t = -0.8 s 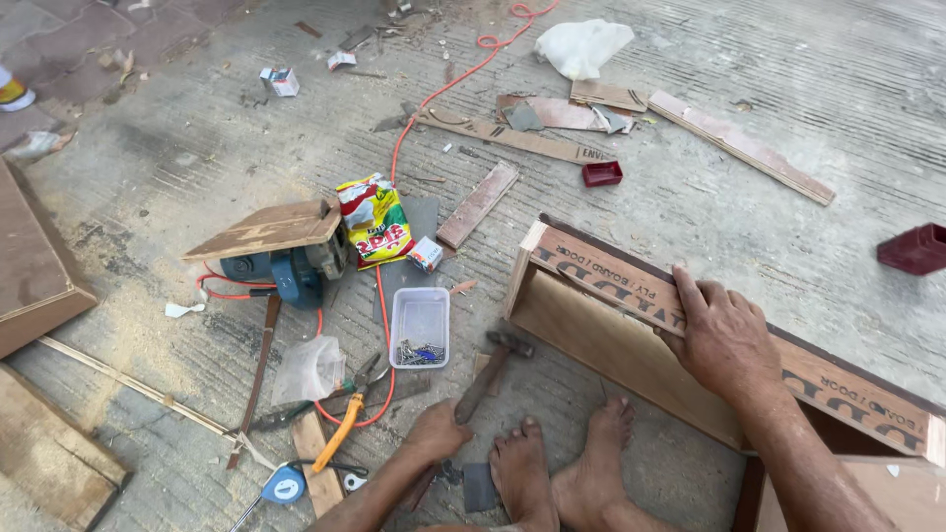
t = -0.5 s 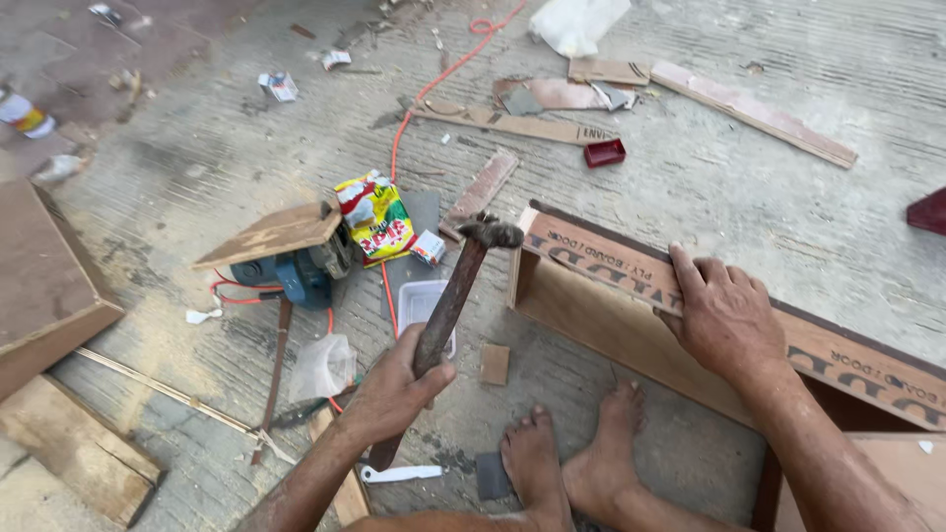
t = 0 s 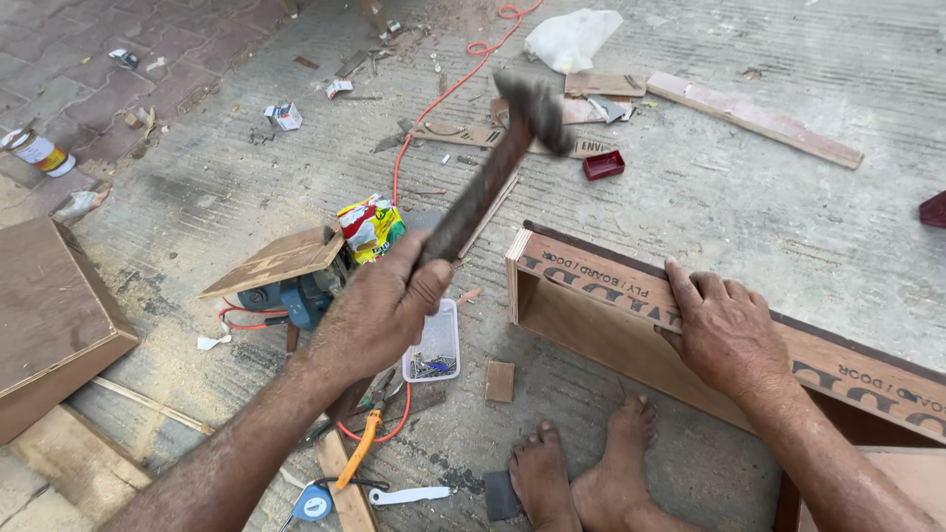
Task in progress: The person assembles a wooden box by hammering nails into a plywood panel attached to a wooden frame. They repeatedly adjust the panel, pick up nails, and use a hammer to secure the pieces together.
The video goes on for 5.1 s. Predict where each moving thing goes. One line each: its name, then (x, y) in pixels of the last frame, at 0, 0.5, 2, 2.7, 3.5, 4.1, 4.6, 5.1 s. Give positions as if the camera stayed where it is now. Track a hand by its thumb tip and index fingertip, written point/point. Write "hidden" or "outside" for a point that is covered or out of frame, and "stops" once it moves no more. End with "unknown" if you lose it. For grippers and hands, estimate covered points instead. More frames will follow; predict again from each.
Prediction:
claw hammer with wooden handle: (467, 211) (466, 181) (449, 299) (451, 282) (441, 206) (441, 337) (482, 333) (532, 328)
plywood box with printed lettering: (712, 340) (721, 336) (697, 335) (712, 347) (716, 337) (665, 332) (672, 339) (673, 334)
left hand: (442, 277)/(435, 265) (445, 243)/(428, 239) (432, 335)/(413, 320) (443, 311)/(419, 299) (438, 272)/(417, 266) (449, 344)/(440, 328) unknown
right hand: (665, 324)/(673, 264) (670, 322)/(674, 265) (713, 353)/(741, 306) (728, 367)/(753, 321) (734, 364)/(755, 319) (714, 364)/(741, 316) (715, 375)/(750, 330) (698, 377)/(721, 331)

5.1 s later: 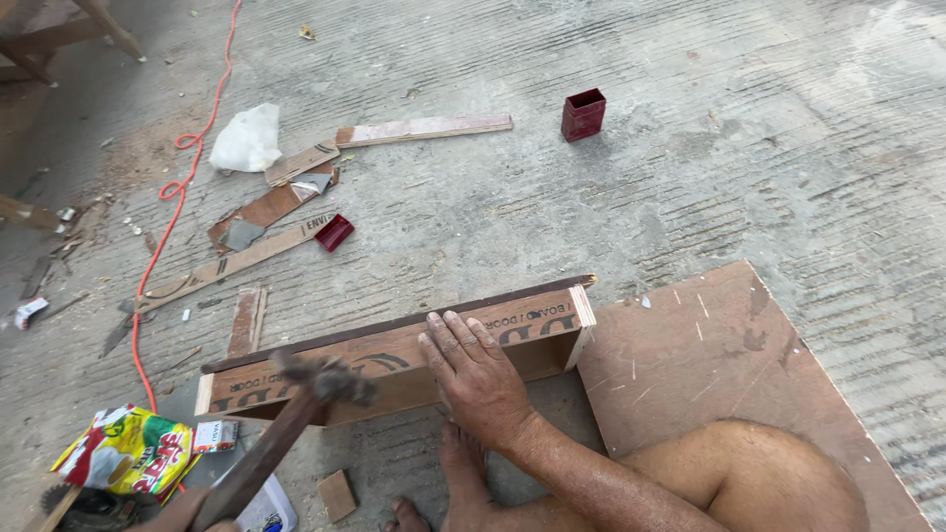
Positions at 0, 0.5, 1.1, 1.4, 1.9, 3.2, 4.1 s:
claw hammer with wooden handle: (263, 454) (413, 335) (330, 365) (320, 366) (336, 363) hidden outside
plywood box with printed lettering: (399, 362) (406, 354) (425, 355) (429, 355) (431, 359) (442, 338) (436, 407)
left hand: (261, 472)/(251, 443) (391, 381)/(376, 355) (318, 417)/(305, 398) (290, 433)/(279, 404) (306, 425)/(285, 416) unknown
right hand: (444, 378)/(429, 335) (417, 399)/(403, 373) (460, 303)/(465, 293) (451, 292)/(471, 293) (455, 290)/(468, 271) (454, 270)/(470, 261) (470, 432)/(460, 379)

